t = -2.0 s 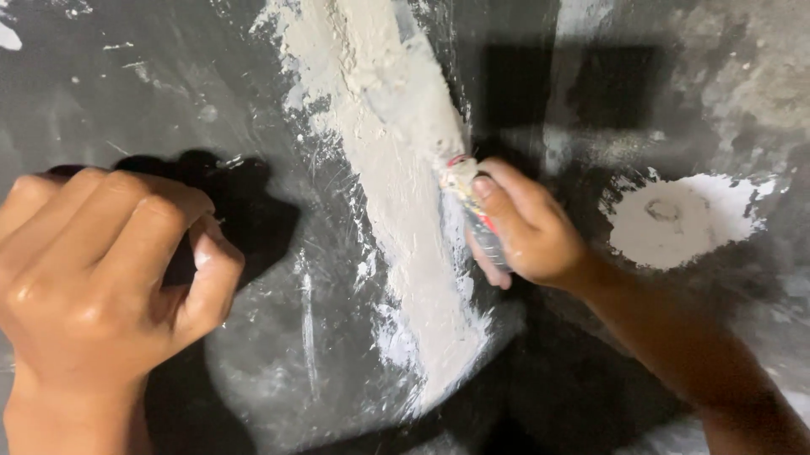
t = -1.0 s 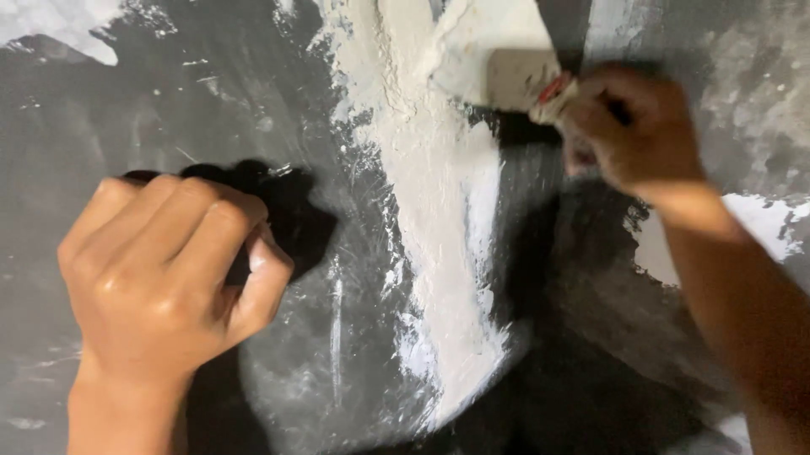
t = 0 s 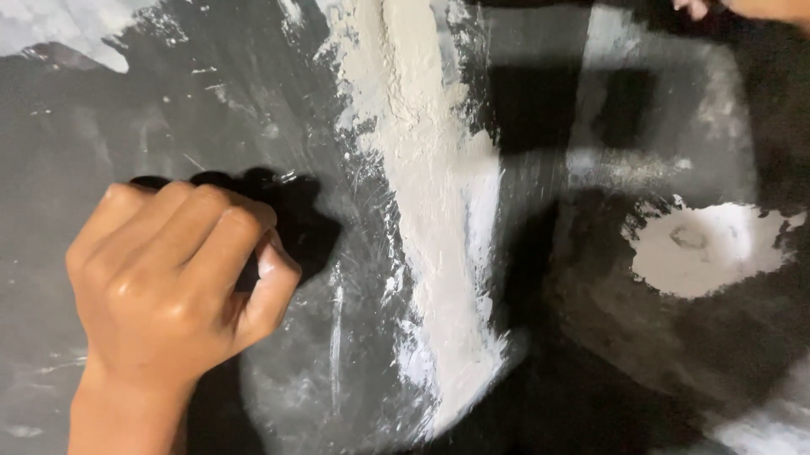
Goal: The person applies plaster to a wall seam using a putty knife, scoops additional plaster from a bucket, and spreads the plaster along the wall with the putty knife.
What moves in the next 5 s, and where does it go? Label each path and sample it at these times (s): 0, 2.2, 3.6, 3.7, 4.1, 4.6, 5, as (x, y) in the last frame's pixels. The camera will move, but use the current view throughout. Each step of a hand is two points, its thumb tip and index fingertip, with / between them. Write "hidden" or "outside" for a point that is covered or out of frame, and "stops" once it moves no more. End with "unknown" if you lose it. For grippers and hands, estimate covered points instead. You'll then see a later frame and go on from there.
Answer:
putty knife: hidden (556, 0) (508, 43) (516, 58) (575, 63) (539, 104) (524, 62)
left hand: (259, 227)/(242, 240) (279, 237)/(269, 254) (281, 224)/(272, 234) (280, 233)/(272, 235) (272, 216)/(276, 210) (285, 222)/(281, 219) (291, 222)/(285, 227)
right hand: (602, 4)/(601, 8) outside/(593, 19) (536, 64)/(538, 91) (543, 72)/(542, 105) (609, 70)/(596, 111) (562, 121)/(576, 164) (556, 81)/(539, 104)

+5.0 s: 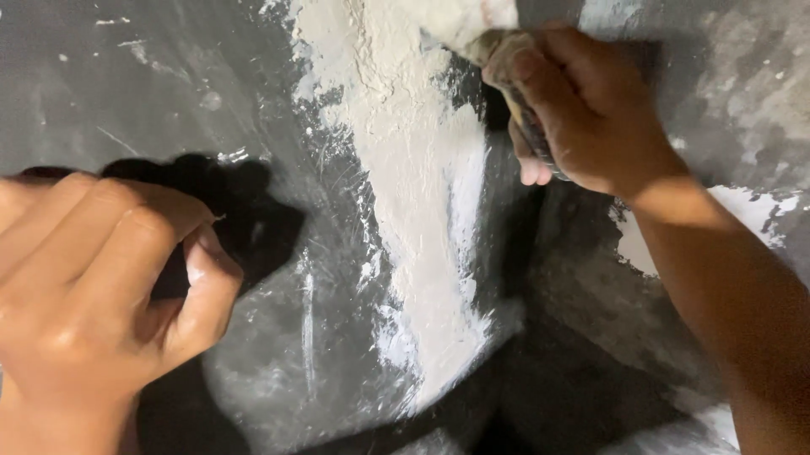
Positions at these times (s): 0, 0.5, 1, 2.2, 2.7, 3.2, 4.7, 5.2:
putty knife: (490, 35) (504, 91) (463, 91) (451, 140) (485, 166) (473, 200) outside outside
left hand: (196, 223)/(186, 232) (190, 216)/(184, 217) (178, 230)/(177, 230) (193, 232)/(183, 242) (191, 226)/(187, 226) (183, 231)/(177, 230) (209, 260)/(187, 273) (223, 259)/(206, 264)
right hand: (524, 64)/(503, 87) (535, 105)/(527, 138) (477, 122)/(474, 135) (483, 172)/(452, 199) (512, 200)/(482, 216) (494, 217)/(474, 230) (487, 9)/(511, 21) unknown

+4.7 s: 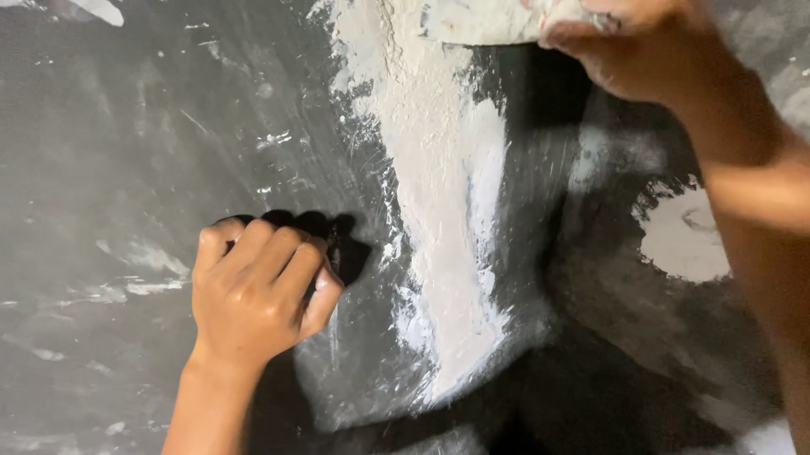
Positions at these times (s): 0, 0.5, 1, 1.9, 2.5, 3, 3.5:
putty knife: (529, 18) (527, 27) (525, 35) (520, 13) (515, 56) (559, 120) (553, 205)
left hand: (323, 259)/(308, 268) (333, 259)/(321, 262) (329, 269)/(317, 277) (312, 278)/(300, 293) (319, 282)/(310, 296) (298, 284)/(288, 304) (322, 276)/(319, 283)

